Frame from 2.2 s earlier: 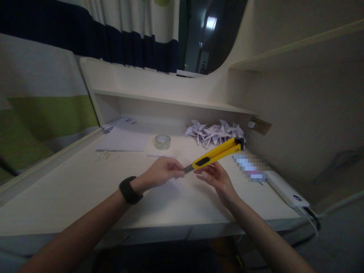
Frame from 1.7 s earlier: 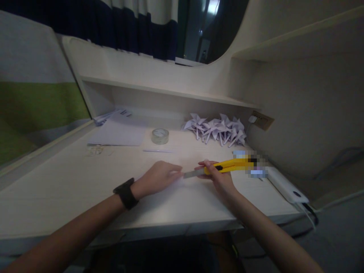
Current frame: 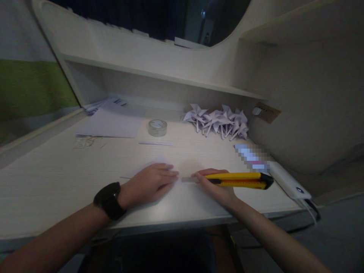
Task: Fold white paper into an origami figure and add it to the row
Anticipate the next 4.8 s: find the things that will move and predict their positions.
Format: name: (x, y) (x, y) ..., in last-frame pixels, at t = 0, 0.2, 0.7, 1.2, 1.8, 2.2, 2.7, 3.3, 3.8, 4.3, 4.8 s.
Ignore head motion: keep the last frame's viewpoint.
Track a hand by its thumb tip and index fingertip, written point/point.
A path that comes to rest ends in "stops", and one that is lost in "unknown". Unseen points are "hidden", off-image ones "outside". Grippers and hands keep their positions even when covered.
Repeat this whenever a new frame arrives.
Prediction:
white paper folded into a triangle: (154, 167) (154, 167) (154, 167) (154, 168) (154, 167) (153, 169) (158, 177) (150, 195) (147, 203) (148, 203) (154, 185)
left hand: (173, 185)/(181, 180) (173, 185)/(181, 180) (176, 182)/(182, 180) (176, 181)/(182, 180) (175, 181)/(180, 180) (177, 182)/(182, 182) (180, 181)/(180, 179) (179, 185)/(176, 178) (176, 192)/(172, 176) (175, 190)/(171, 177) (176, 178)/(173, 180)

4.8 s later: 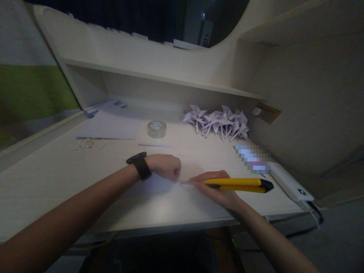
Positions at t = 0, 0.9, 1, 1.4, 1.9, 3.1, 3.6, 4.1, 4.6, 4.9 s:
yellow utility knife: (229, 184) (229, 183) (229, 183) (228, 183) (229, 183) (233, 178) (244, 168) (237, 167) (235, 169) (232, 169)
white paper folded into a triangle: (152, 187) (159, 183) (158, 184) (158, 184) (158, 185) (158, 186) (165, 186) (169, 191) (167, 197) (168, 196)
left hand: (175, 179)/(171, 182) (177, 178)/(175, 180) (177, 178)/(175, 181) (177, 178)/(175, 181) (176, 178)/(176, 182) (178, 180)/(177, 182) (182, 190)/(183, 195) (169, 190)/(158, 178) (167, 196)/(170, 172) (171, 191)/(178, 177)
right hand: (196, 184)/(192, 184) (197, 182)/(194, 183) (197, 182)/(194, 183) (197, 183)/(194, 183) (196, 183)/(194, 182) (199, 177)/(199, 178) (219, 157)/(219, 159) (213, 160)/(214, 160) (211, 162)/(211, 163) (210, 164)/(209, 165)

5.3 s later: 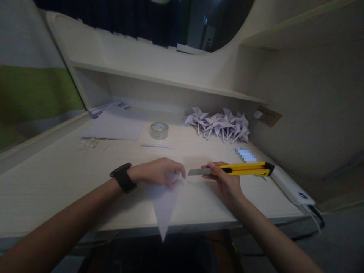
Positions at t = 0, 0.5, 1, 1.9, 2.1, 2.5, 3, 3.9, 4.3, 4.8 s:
yellow utility knife: (232, 170) (231, 168) (228, 171) (231, 171) (229, 171) (217, 149) (223, 159) (219, 155) (214, 156) (211, 156)
white paper folded into a triangle: (164, 201) (161, 182) (167, 195) (174, 165) (173, 160) (174, 156) (175, 155) (172, 155) stops
left hand: (175, 185)/(184, 180) (175, 232)/(175, 196) (161, 219)/(169, 218) (177, 183)/(179, 183) (177, 177)/(179, 175) (176, 171)/(177, 170) (177, 173)/(182, 172) (167, 173)/(176, 169) (168, 168)/(178, 169) (167, 170)/(178, 169)
right hand: (211, 164)/(211, 165) (211, 163)/(212, 165) (208, 169)/(207, 168) (207, 168)/(207, 166) (201, 170)/(202, 164) (195, 153)/(196, 150) (198, 158)/(200, 159) (198, 149)/(200, 151) (195, 154)/(195, 154) (193, 156)/(194, 155)

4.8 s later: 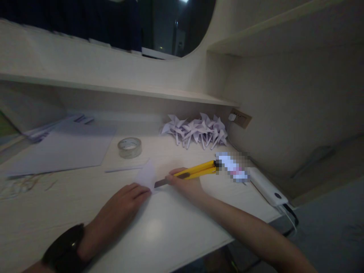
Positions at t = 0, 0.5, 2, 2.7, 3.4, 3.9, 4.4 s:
yellow utility knife: (189, 174) (184, 169) (193, 178) (193, 181) (194, 182) stops
left hand: (139, 201)/(152, 196) (141, 200)/(153, 197) (146, 199)/(154, 196) (145, 201)/(153, 195) (144, 199)/(148, 197) (145, 200)/(145, 203) (147, 198)/(147, 200)
right hand: (168, 177)/(171, 174) (169, 173)/(170, 172) (167, 184)/(168, 183) (167, 187)/(165, 187) (167, 187)/(166, 188) (168, 188)/(166, 189) (167, 190)/(164, 190)

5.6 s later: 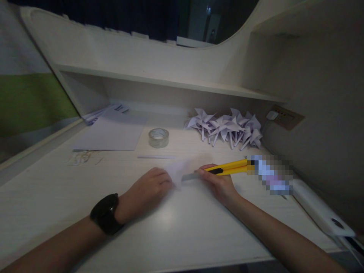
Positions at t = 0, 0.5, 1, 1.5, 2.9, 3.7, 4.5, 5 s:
yellow utility knife: (221, 170) (225, 177) (228, 178) (231, 179) (233, 188) (233, 190) (231, 188) (232, 192)
white paper folded into a triangle: (172, 173) (158, 192) (158, 201) (163, 203) (168, 203) stops
left hand: (173, 191)/(176, 192) (171, 183)/(177, 170) (171, 190)/(175, 180) (172, 188)/(176, 181) (178, 180)/(181, 184) (178, 180)/(181, 184) stops
right hand: (201, 172)/(202, 170) (197, 176)/(198, 175) (196, 178)/(198, 177) (197, 176)/(199, 176) (195, 185)/(193, 183) (196, 188)/(193, 185) (198, 193)/(193, 189) (197, 192)/(194, 194)

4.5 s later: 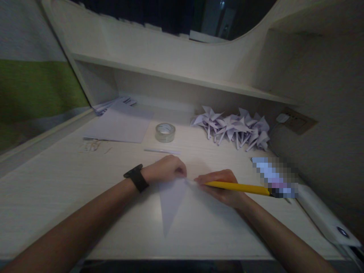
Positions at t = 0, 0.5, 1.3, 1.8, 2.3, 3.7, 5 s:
yellow utility knife: (237, 187) (238, 191) (238, 203) (232, 181) (231, 179) (234, 182) (233, 182)
white paper folded into a triangle: (171, 196) (172, 198) (172, 198) (172, 197) (169, 187) stops
left hand: (183, 176)/(185, 179) (182, 176)/(183, 179) (185, 176)/(183, 180) (181, 172)/(182, 176) (176, 186)/(179, 183) stops
right hand: (203, 189)/(198, 185) (203, 188)/(199, 190) (215, 207)/(197, 199) (201, 184)/(198, 182) (199, 178)/(197, 178) stops

